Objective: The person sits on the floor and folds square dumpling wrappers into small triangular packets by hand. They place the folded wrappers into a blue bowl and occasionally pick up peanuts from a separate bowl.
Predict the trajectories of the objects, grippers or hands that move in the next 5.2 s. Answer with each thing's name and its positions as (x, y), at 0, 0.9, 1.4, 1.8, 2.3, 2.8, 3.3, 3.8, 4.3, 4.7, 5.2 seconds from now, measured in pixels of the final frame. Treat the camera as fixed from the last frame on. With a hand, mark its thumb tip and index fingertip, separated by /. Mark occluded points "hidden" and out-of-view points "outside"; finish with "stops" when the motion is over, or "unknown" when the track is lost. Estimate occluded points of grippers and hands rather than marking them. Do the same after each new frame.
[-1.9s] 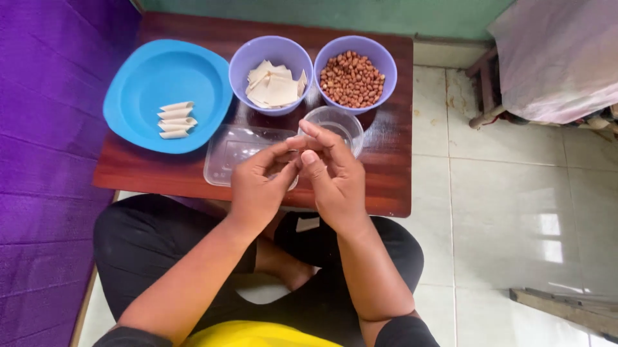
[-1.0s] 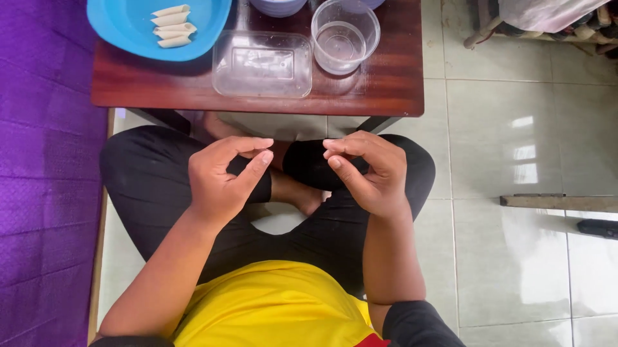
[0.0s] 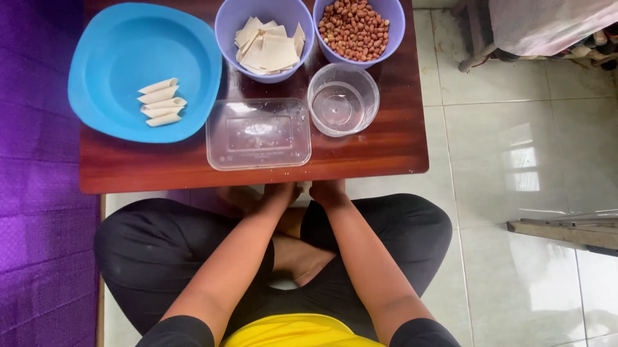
square dumpling wrapper: (304, 194) (302, 183) (301, 213) (302, 210) (319, 195) (320, 194) (316, 188) (294, 121) (284, 126) (288, 129) (290, 132)
left hand: (297, 168)/(297, 166) (297, 182)/(301, 180) (297, 210)/(300, 208) (283, 204)/(286, 208) (297, 197)/(300, 192) (301, 195)/(306, 190) (297, 190)/(302, 182) (259, 131)/(267, 97) (276, 128)/(277, 105) (279, 135)/(273, 116) (277, 137)/(268, 120)
right hand: (302, 185)/(304, 177) (302, 188)/(306, 181) (305, 218)/(308, 216) (309, 209)/(311, 211) (327, 198)/(329, 197) (326, 198)/(332, 196) (328, 195)/(332, 189) (308, 145)/(308, 138) (298, 139)/(298, 131) (301, 133)/(305, 111) (318, 129)/(312, 96)

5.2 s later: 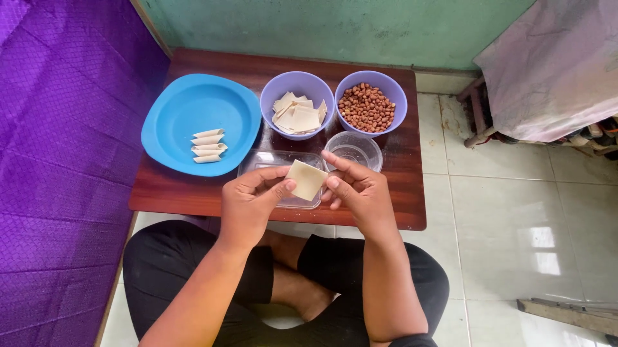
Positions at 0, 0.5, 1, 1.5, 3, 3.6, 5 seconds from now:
square dumpling wrapper: (306, 180) (310, 182) (309, 180) (311, 179) (324, 174) (324, 176) (327, 187)
left hand: (296, 183)/(289, 169) (304, 184)/(296, 166) (299, 180)/(290, 162) (299, 180)/(294, 169) (312, 183)/(309, 172) (312, 185)/(309, 174) (316, 195)/(315, 185)
right hand: (329, 180)/(327, 154) (325, 179)/(326, 171) (318, 186)/(321, 170) (320, 185)/(320, 174) (327, 184)/(331, 190) (325, 185)/(331, 194) (343, 181)/(342, 179)

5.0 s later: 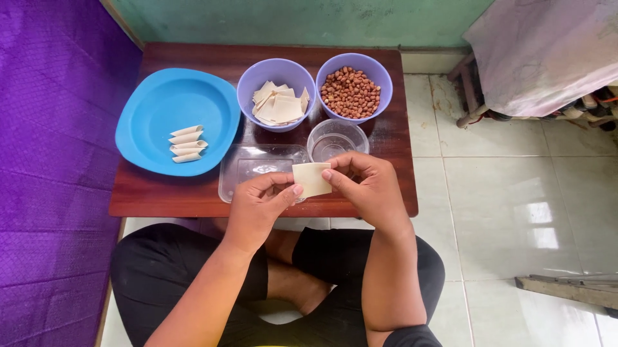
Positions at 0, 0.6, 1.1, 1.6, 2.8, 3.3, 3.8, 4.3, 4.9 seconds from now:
square dumpling wrapper: (312, 179) (316, 188) (317, 190) (315, 191) (302, 180) (303, 184) (315, 173) (309, 177) (303, 200)
left hand: (301, 189)/(300, 178) (305, 193)/(306, 187) (305, 193)/(306, 185) (303, 192)/(306, 186) (290, 183)/(293, 181) (295, 193)/(296, 183) (306, 184)/(303, 171) (303, 184)/(298, 172) (294, 207)/(292, 195)
right hand: (327, 173)/(326, 170) (329, 179)/(328, 174) (332, 179)/(330, 175) (332, 180)/(330, 174) (324, 191)/(317, 188) (323, 196)/(320, 201) (322, 179)/(325, 166) (326, 180)/(321, 163) (317, 203)/(312, 174)

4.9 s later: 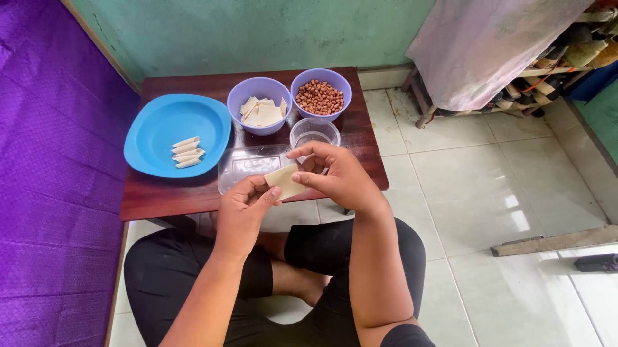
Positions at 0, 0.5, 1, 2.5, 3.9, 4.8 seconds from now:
square dumpling wrapper: (286, 181) (272, 181) (272, 194) (273, 164) (281, 166) (276, 160)
left hand: (279, 189)/(277, 181) (266, 188)/(263, 182) (263, 198)/(260, 192) (268, 168)/(270, 155) (271, 163)/(274, 162) (272, 165)/(275, 160)
right hand: (297, 180)/(290, 158) (287, 189)/(283, 182) (281, 200)/(280, 195) (284, 163)/(275, 161) (293, 162)/(296, 146) (292, 164)/(297, 147)

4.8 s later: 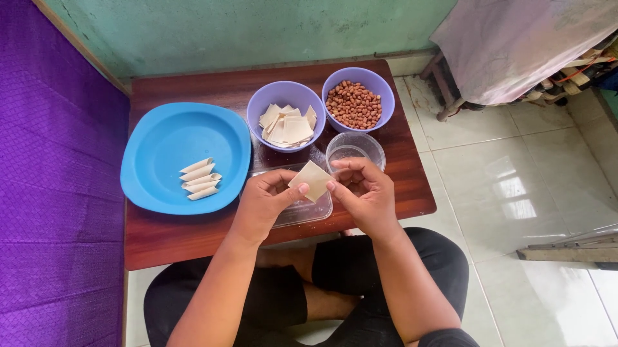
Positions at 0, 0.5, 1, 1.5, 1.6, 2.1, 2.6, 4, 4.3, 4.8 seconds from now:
square dumpling wrapper: (311, 181) (311, 180) (312, 180) (311, 182) (311, 183) (305, 176) (285, 174) (309, 179) stops
left hand: (309, 187)/(309, 180) (302, 180)/(305, 180) (302, 183)/(302, 176) (302, 183)/(301, 176) (302, 184)/(301, 177) (293, 179)/(293, 173) (273, 175)/(272, 171) (300, 188)/(298, 178) (302, 188)/(300, 177) (290, 173)/(306, 171)
right hand: (330, 184)/(335, 164) (321, 190)/(325, 160) (327, 185)/(328, 164) (328, 185)/(327, 166) (328, 185)/(326, 166) (340, 309)/(330, 296) (241, 237)/(225, 243) (311, 177)/(317, 177) stops

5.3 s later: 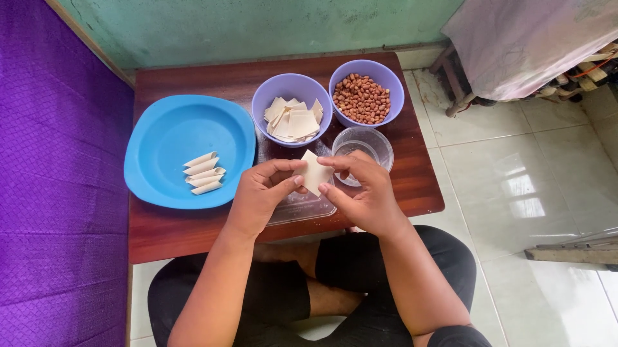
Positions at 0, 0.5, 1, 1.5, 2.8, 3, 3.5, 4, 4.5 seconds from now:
left hand: (301, 180)/(302, 162) (306, 185)/(296, 149) (304, 181)/(302, 170) (287, 162)/(310, 157) (292, 172)/(298, 154) (289, 168)/(299, 153) (286, 166)/(295, 154) stops
right hand: (319, 184)/(320, 161) (326, 172)/(328, 154) (326, 176)/(324, 162) (325, 172)/(325, 177) (302, 206)/(304, 159) (295, 216)/(297, 163) (302, 219)/(301, 170) (298, 225)/(300, 162) (306, 219)/(308, 166)

